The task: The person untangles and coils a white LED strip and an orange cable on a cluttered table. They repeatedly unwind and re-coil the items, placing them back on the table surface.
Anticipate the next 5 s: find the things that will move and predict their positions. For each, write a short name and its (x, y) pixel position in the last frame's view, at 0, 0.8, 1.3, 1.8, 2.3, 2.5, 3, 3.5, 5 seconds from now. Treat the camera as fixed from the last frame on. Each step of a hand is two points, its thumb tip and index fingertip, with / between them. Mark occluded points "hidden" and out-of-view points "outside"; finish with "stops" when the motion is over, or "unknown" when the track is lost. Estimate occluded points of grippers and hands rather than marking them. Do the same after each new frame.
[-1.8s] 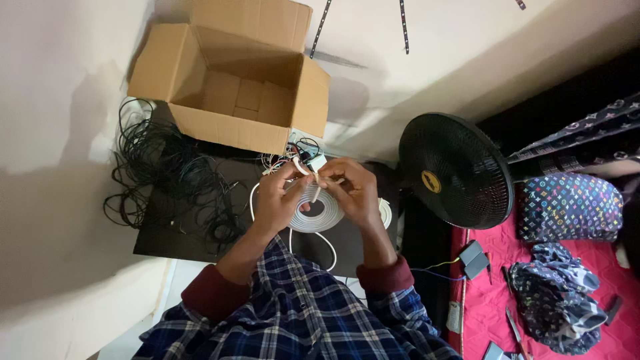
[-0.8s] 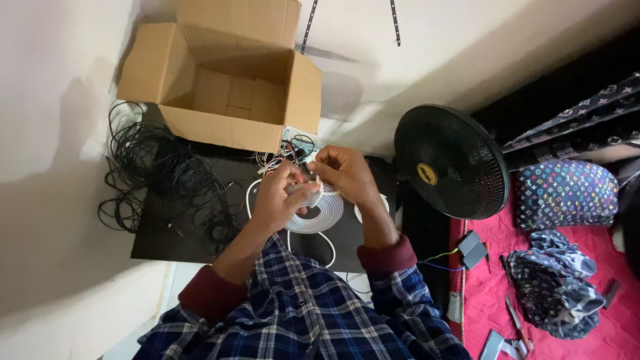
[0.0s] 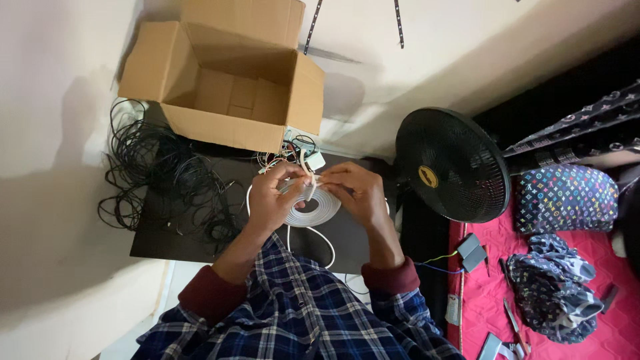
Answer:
coiled white LED strip: (312, 204) (306, 209) (301, 202) (297, 202) (290, 230) (288, 241) (289, 243) (292, 247) (292, 253)
left hand: (306, 180)/(305, 176) (308, 185)/(304, 177) (304, 180)/(299, 174) (296, 172)/(297, 170) (289, 195)/(289, 195) (285, 205)/(286, 206) (293, 208)/(289, 204) (295, 209)/(295, 210) (306, 219)/(305, 215)
right hand: (325, 186)/(324, 175) (317, 177)/(315, 173) (316, 169)/(315, 166) (311, 168)/(308, 165) (300, 193)/(294, 192) (291, 202)/(285, 201) (294, 203)/(290, 202) (307, 205)/(305, 202) (312, 213)/(310, 204)

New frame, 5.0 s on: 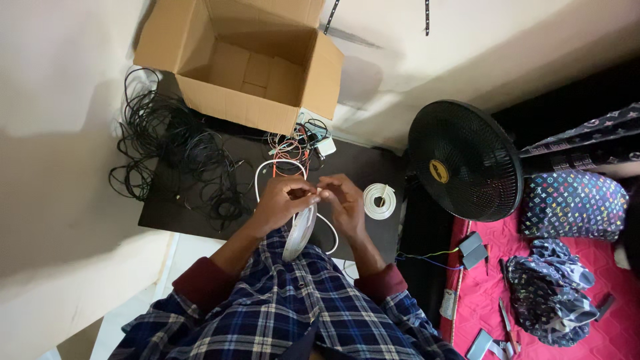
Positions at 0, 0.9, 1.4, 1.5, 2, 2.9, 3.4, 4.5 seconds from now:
right hand: (323, 192)/(322, 182) (318, 204)/(317, 196) (316, 196)/(315, 196) (315, 196)/(314, 196) (314, 193)/(316, 197) (320, 199)/(319, 200) (323, 204)/(316, 201) (323, 205)/(327, 201)

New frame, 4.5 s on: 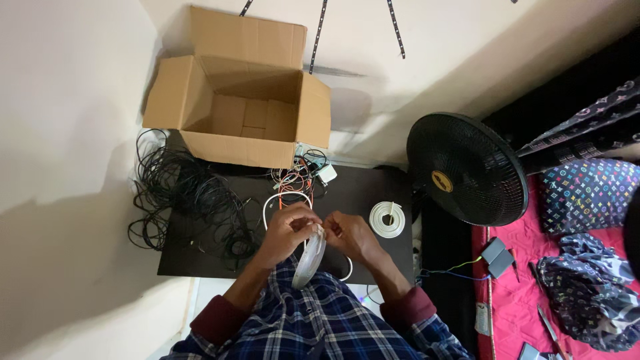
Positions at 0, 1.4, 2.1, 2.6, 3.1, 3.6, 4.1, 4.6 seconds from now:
coiled white LED strip: (309, 257) (320, 240) (365, 246) (401, 254) (397, 256) (381, 256) (386, 248) (387, 228)
left hand: (316, 227)/(319, 224) (313, 230)/(313, 212) (356, 245)/(351, 229) (365, 239)/(356, 225) (356, 238)/(348, 229) (349, 240)/(341, 233) (351, 240)/(342, 234) (343, 240)/(336, 233)
right hand: (324, 231)/(329, 226) (331, 232)/(329, 225) (373, 241)/(371, 234) (399, 242)/(400, 237) (394, 245)/(400, 243) (373, 259)/(381, 232) (381, 238)/(373, 217) (383, 220)/(375, 204)

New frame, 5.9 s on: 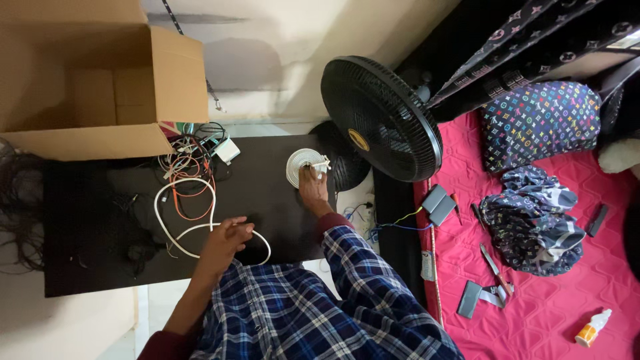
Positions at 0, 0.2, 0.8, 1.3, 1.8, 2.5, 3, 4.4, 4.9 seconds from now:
coiled white LED strip: (306, 168) (307, 167) (304, 165) (300, 170) (268, 178) stops
thick white cable: (205, 222) (205, 222) (205, 222) (205, 222) (205, 222) (200, 221) (188, 201) (144, 195) (165, 213)
left hand: (248, 226)/(247, 218) (246, 229)/(245, 220) (238, 235)/(236, 227) (235, 239)/(234, 226) (212, 234)/(208, 226) (183, 226)/(187, 213) (189, 219)/(184, 203) (149, 229)/(122, 202) (140, 201)/(171, 187)
right hand: (301, 179)/(300, 162) (302, 176)/(301, 166) (294, 184)/(298, 164) (300, 176)/(299, 161) (242, 231)/(244, 216) (233, 224)/(237, 220) (211, 206)/(218, 207) (135, 225)/(135, 216) (162, 250)/(159, 263)

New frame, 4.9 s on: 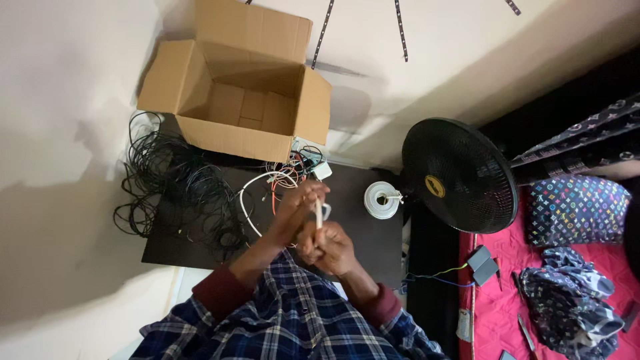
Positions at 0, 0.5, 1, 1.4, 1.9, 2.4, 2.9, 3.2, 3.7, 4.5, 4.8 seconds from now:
thick white cable: (316, 208) (328, 204) (308, 206) (354, 154) (444, 141) (410, 144) (362, 158) (339, 180) (327, 204) (311, 215) (319, 197)
left hand: (314, 192)/(328, 188) (320, 220)/(313, 204) (307, 193)/(301, 173) (313, 170)/(321, 149) (380, 180)/(387, 169) (369, 163)/(370, 155) (353, 154)/(348, 143) (338, 167)/(337, 157) (317, 192)/(323, 189) (318, 206)/(311, 190) (300, 197)/(301, 182)
right hand: (325, 235)/(313, 246) (329, 188)/(327, 185) (299, 226)/(309, 227) (390, 171)/(363, 192) (403, 155)/(415, 152) (372, 177)/(400, 169) (349, 177)/(367, 183) (347, 197)/(348, 215) (347, 204)/(342, 228) (325, 196)/(321, 208) (344, 187)/(323, 191)

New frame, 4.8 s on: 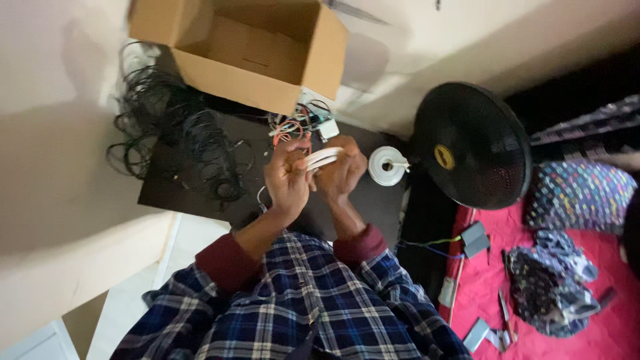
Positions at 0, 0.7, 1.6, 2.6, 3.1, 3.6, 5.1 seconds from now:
thick white cable: (322, 159) (330, 157) (324, 156) (333, 160) (334, 157) (337, 156) (325, 147)
left hand: (303, 158)/(305, 140) (326, 156)/(319, 140) (311, 139)/(303, 124) (319, 149)/(315, 137) (322, 144)/(322, 131) (333, 157)/(340, 124) (316, 132)/(328, 115)
right hand: (351, 150)/(327, 152) (334, 154)/(338, 151) (336, 153)/(329, 150) (354, 151)/(342, 153) (357, 141)/(347, 144) (347, 142)/(341, 133) (338, 147)/(354, 116)

